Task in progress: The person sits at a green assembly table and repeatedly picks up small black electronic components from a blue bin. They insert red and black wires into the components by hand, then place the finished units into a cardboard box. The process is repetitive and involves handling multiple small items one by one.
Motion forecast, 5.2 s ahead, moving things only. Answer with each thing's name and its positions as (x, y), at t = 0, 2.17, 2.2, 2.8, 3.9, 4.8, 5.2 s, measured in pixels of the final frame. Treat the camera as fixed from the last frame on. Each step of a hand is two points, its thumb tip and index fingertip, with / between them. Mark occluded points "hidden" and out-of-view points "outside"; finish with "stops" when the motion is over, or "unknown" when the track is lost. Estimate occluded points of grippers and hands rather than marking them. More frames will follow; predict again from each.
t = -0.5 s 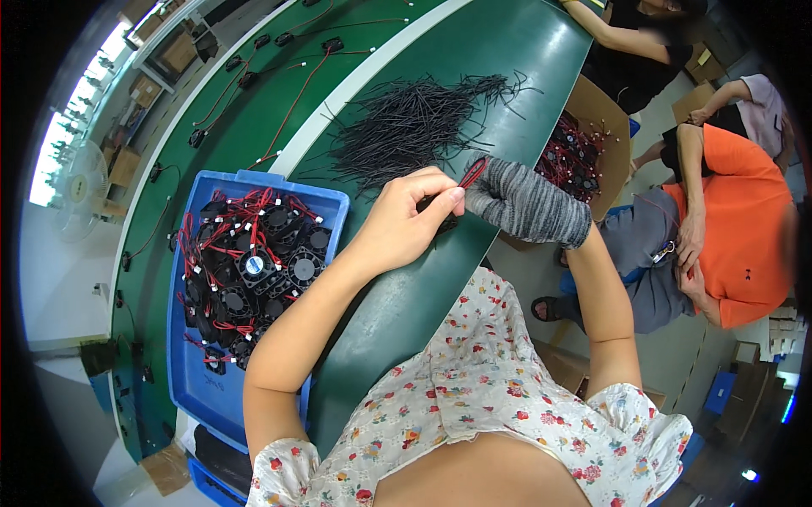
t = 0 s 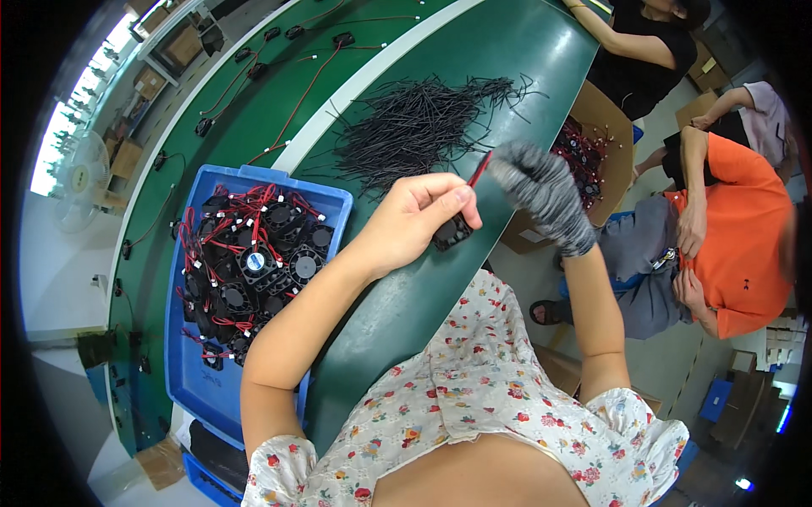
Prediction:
small black fan with red and black wire: (450, 229) (439, 209) (439, 209) (434, 208) (418, 241) (421, 242) (428, 241)
black twist tie: hidden (438, 229) (438, 229) (437, 229) (440, 198) (448, 192) (452, 193)
left hand: (468, 190)/(469, 218) (451, 168)/(453, 181) (449, 166)/(451, 180) (442, 160)/(449, 154) (442, 191)/(442, 198) (449, 187)/(450, 197) (455, 190)/(465, 195)
right hand: (496, 171)/(487, 167) (463, 184)/(464, 180) (461, 184)/(463, 179) (478, 165)/(475, 164) (447, 215)/(453, 204) (460, 211)/(464, 198) (473, 197)/(466, 179)

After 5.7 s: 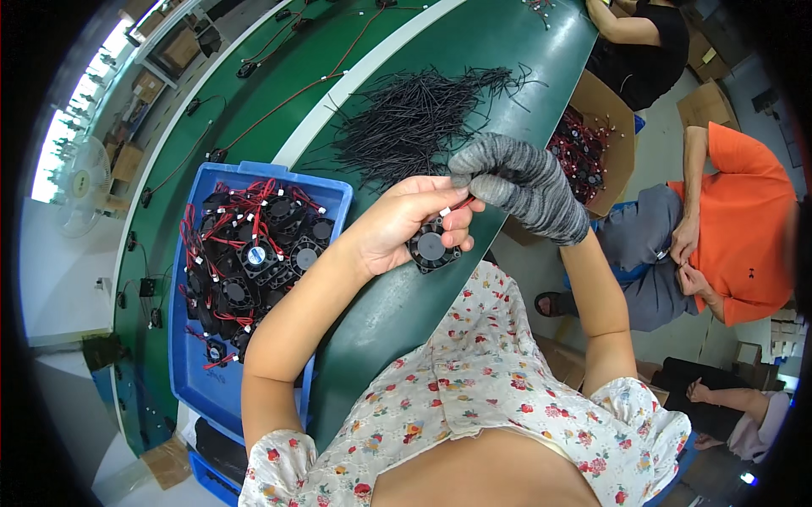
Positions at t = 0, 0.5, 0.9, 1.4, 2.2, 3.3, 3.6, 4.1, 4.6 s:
small black fan with red and black wire: (431, 246) (435, 242) (430, 250) (388, 183) (193, 280) hidden hidden hidden hidden
small black fan with red and black wire: hidden hidden hidden hidden hidden (570, 219) (540, 235) (542, 228) (466, 209)
left hand: (464, 188)/(475, 205) (466, 174)/(480, 201) (479, 204)/(477, 230) (381, 198)/(382, 201) (203, 248)/(198, 246) (548, 249)/(557, 161) (549, 246)/(569, 205) (536, 228)/(541, 209) (495, 206)/(495, 196)
right hand: (480, 185)/(467, 170) (485, 178)/(478, 167) (486, 209)/(486, 195) (577, 130)/(572, 129) (564, 168)/(567, 170) unknown

